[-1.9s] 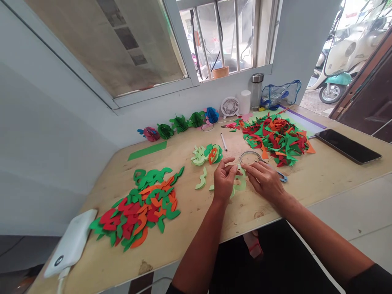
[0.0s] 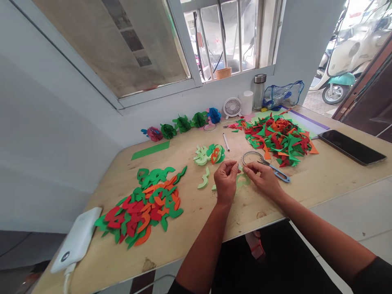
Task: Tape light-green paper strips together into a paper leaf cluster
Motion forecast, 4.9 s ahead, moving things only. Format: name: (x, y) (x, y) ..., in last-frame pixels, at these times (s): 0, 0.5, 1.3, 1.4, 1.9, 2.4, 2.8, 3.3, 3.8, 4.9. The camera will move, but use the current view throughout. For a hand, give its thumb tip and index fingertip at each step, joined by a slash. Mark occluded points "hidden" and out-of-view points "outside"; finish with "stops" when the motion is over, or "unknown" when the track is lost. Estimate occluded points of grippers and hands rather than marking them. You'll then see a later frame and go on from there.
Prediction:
light-green paper leaf piece: (241, 177) (246, 183) (243, 178) (243, 178) (246, 185) (247, 186) (247, 186) (244, 186) (243, 187) (240, 174)
left hand: (239, 164)/(237, 164) (243, 166)/(239, 162) (242, 166)/(237, 162) (243, 166)/(237, 162) (245, 167)/(240, 162) (247, 168)/(243, 164) (248, 170)/(249, 172) (245, 168)/(244, 173) (243, 169)/(242, 173) (235, 165)/(235, 161)

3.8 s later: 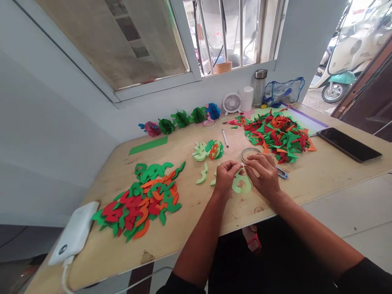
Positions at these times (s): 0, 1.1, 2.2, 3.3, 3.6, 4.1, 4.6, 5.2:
light-green paper leaf piece: (242, 182) (239, 170) (239, 164) (239, 163) (240, 161) (241, 161) (244, 162) (245, 162)
left hand: (242, 164)/(241, 168) (234, 161)/(234, 157) (240, 161)/(240, 159) (240, 164)/(241, 167) (243, 165)/(242, 167) (244, 165)/(244, 169) stops

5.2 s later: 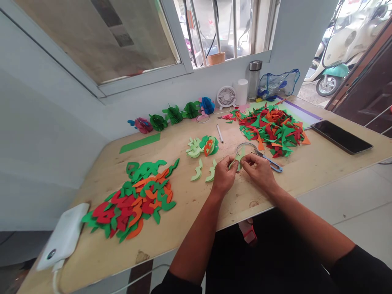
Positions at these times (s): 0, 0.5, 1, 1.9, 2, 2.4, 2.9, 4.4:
light-green paper leaf piece: (239, 158) (239, 159) (238, 160) (240, 157) (239, 158) (243, 157) (241, 161) (250, 167)
left hand: (239, 162)/(239, 167) (240, 163)/(240, 167) (238, 164)/(236, 168) (240, 163)/(240, 166) (240, 163)/(240, 165) (237, 158)/(239, 163) (240, 160)/(238, 165) (251, 170)/(251, 175)
right hand: (242, 162)/(242, 167) (242, 162)/(242, 166) (242, 161)/(240, 165) (242, 161)/(243, 164) (243, 160)/(243, 162) (243, 160)/(244, 164) (242, 162)/(244, 166) (253, 152)/(250, 157)

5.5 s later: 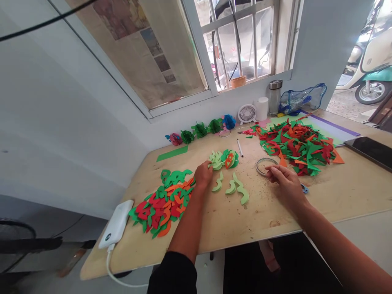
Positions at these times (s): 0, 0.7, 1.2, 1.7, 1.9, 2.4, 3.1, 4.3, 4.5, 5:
thin roll of tape: (266, 167) (266, 167) (266, 167) (267, 167) (267, 167) (258, 158) (253, 161) (247, 159) (247, 160) (252, 161)
small blue-handled snips: (304, 189) (304, 189) (304, 189) (288, 175) (297, 170) (285, 154) (270, 146) (262, 160) (261, 161) (263, 156)
left hand: (212, 168)/(213, 165) (232, 189)/(230, 185) (230, 185)/(229, 181) (271, 180)/(269, 177) (269, 177)/(269, 177) (260, 168)/(257, 168) (258, 172)/(260, 171) (255, 169)/(255, 166) (255, 169)/(255, 166) (253, 168)/(253, 159)
right hand: (271, 168)/(266, 171) (266, 172)/(263, 175) (285, 168)/(282, 168) (284, 177)/(285, 174) (289, 173)/(289, 169) (277, 153)/(276, 155) (264, 153)/(263, 158) (256, 164)/(256, 165) (255, 165)/(257, 166) (257, 163)/(261, 166)

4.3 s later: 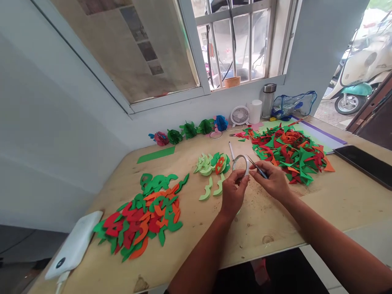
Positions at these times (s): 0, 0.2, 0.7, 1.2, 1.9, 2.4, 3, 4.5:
small blue-handled snips: (259, 169) (258, 170) (260, 165) (256, 166) (250, 167) (250, 167) (249, 167) (253, 171)
left hand: (249, 178)/(249, 174) (249, 178)/(249, 173) (247, 176)/(247, 166) (241, 172)/(241, 166) (243, 174)/(244, 168) (244, 174)/(243, 168) (242, 174)/(241, 168) (245, 174)/(244, 169)

